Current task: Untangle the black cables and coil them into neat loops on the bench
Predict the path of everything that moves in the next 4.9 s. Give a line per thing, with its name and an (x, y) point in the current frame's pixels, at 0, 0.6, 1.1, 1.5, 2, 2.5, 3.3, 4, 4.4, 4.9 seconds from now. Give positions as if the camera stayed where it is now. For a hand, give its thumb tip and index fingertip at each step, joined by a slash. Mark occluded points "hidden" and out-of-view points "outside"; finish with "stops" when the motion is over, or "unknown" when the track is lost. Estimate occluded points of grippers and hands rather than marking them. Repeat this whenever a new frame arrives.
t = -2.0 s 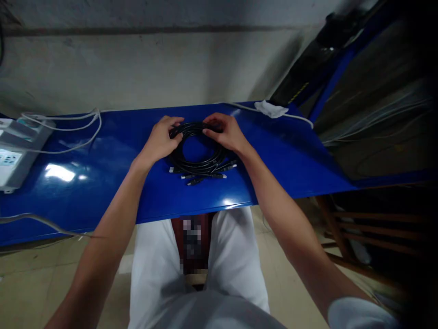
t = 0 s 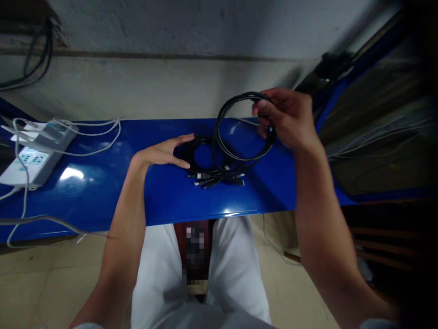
black coiled cable: (244, 128) (311, 57) (179, 140) (176, 155) (176, 155) (175, 156) (174, 156) (170, 164) (172, 167) (172, 167)
black coiled cable: (209, 160) (238, 158) stops
left hand: (190, 168)/(196, 136) (224, 168)/(224, 145) (155, 103)/(173, 116) (170, 134)/(171, 129) (177, 135)/(179, 125) (239, 206)/(237, 200) (179, 123)/(177, 125) (172, 136)/(174, 135) (173, 134)/(177, 132) (176, 130)/(181, 128)
right hand: (256, 104)/(254, 103) outside (180, 116)/(187, 121) (182, 140)/(182, 136) (185, 137)/(183, 136) (184, 138)/(180, 137) (187, 136)/(184, 137) (177, 140)/(176, 141) (208, 216)/(200, 213) (208, 242)/(207, 237)

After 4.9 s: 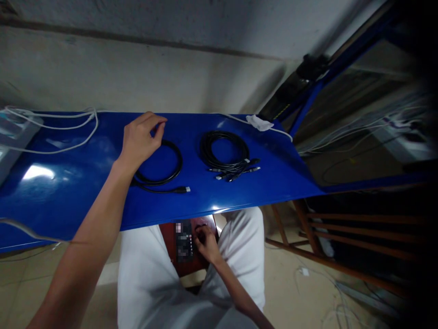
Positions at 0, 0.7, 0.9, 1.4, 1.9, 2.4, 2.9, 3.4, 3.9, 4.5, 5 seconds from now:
black coiled cable: (224, 153) (224, 153) (224, 153) (227, 151) (240, 140) (239, 131) (186, 104) (169, 123) (172, 129) (173, 131) (175, 128)
left hand: (163, 124)/(168, 122) (184, 130)/(189, 130) (235, 172)/(234, 158) (237, 162)/(234, 166) (244, 157)/(244, 152) (238, 167)/(252, 161) (197, 148)/(201, 139) (140, 93)/(152, 99) (148, 107)/(156, 109) (149, 107)/(153, 113) (154, 113)/(157, 117)
right hand: (197, 236)/(196, 232) (207, 228)/(206, 226) (216, 225)/(214, 226) (227, 232)/(222, 233) (260, 219)/(254, 216) (285, 114)/(249, 128) (216, 72)/(204, 101) (193, 94)/(191, 113) (197, 104)/(193, 120) (201, 100)/(193, 119) (206, 98)/(196, 115)

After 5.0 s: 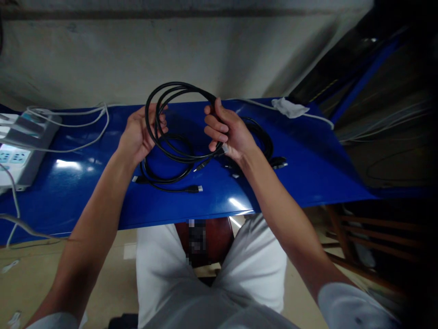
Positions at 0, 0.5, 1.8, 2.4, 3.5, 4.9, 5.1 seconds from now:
black coiled cable: (183, 122) (184, 116) (162, 159) (149, 173) stops
black coiled cable: (248, 144) (248, 144) (248, 144) (248, 144) (248, 144) (256, 154) (253, 157)
left hand: (160, 104)/(164, 109) (170, 124)/(168, 124) (167, 132)/(169, 126) (175, 160)/(176, 149) (163, 186)/(164, 183) (238, 184)/(239, 183) (242, 189)/(238, 182)
right hand: (221, 81)/(209, 104) (217, 85)/(211, 105) (226, 171)/(234, 152) (244, 171)/(236, 157) (241, 178)/(237, 175) (271, 186)/(265, 178) (265, 186)/(258, 178)

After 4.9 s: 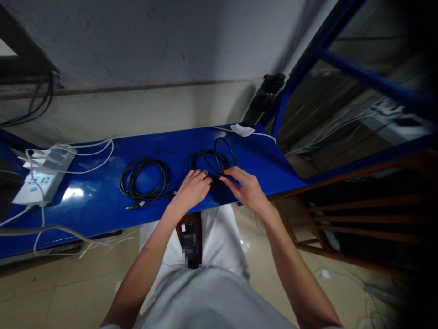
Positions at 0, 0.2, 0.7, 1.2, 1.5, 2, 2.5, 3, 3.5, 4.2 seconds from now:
black coiled cable: (213, 161) (213, 163) (228, 124) (219, 134) (212, 157) (209, 167) (206, 183) (204, 180) (202, 179) (198, 168)
left hand: (210, 184)/(211, 184) (213, 188)/(211, 183) (216, 186)/(212, 179) (221, 164)/(214, 166) (215, 161)/(209, 163) (207, 195)/(196, 172) (195, 186)/(198, 176) (184, 170)/(195, 161) (218, 156)/(222, 154) (201, 137)/(200, 136)
right hand: (222, 178)/(220, 175) (221, 180)/(218, 176) (231, 149)/(225, 143) (222, 151)/(217, 146) (212, 169)/(214, 166) (214, 167)/(217, 170) (207, 197)/(214, 188) (208, 194)/(210, 196) (209, 195)/(213, 201) (209, 183)/(214, 191)

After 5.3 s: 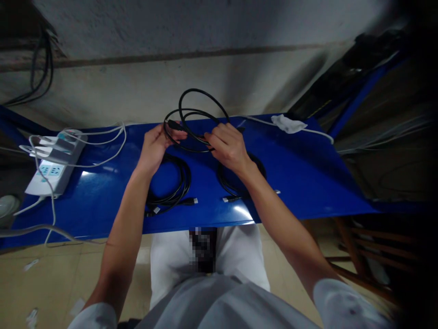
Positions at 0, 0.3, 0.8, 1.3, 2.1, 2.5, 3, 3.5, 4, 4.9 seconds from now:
black coiled cable: (196, 122) (187, 133) (177, 130) (160, 121) (135, 111) (128, 107) (120, 107) (122, 106) (125, 106) (135, 110)
left hand: (173, 124)/(180, 128) (154, 109)/(175, 119) (149, 117)/(158, 116) (122, 115)/(135, 114) (99, 118)/(108, 114) (94, 116)/(102, 117) (75, 120)/(110, 118) (79, 124)/(89, 117) (85, 122)/(93, 115) (95, 121)/(103, 112)
right hand: (207, 137)/(205, 143) (194, 149)/(196, 156) (188, 158)/(181, 140) (210, 130)/(206, 126) (195, 141)/(195, 144) (187, 158)/(187, 157) (196, 149)/(193, 149) (209, 127)/(208, 131) (200, 134)/(203, 135) (185, 162)/(184, 145)

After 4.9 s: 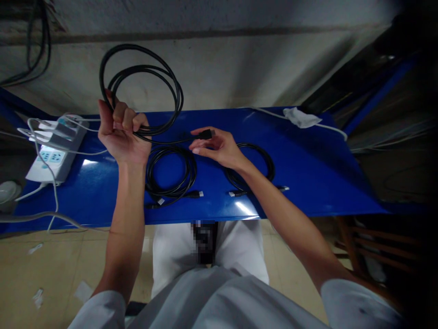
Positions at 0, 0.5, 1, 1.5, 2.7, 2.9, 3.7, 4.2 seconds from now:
black coiled cable: (142, 92) (171, 103) (176, 107) (169, 154) (162, 177) stops
left hand: (98, 104)/(107, 93) (122, 95)/(149, 84) (130, 93)/(164, 93) (130, 145)/(140, 143) (130, 192)/(127, 175) (124, 195)/(123, 180) (131, 196)/(129, 183) (128, 198)/(127, 187)
right hand: (194, 153)/(192, 135) (210, 126)/(200, 123) (214, 122)/(206, 122) (198, 153)/(198, 151) (207, 230)/(209, 215) (207, 231)/(209, 213) (207, 238)/(208, 212) (212, 239)/(210, 224)

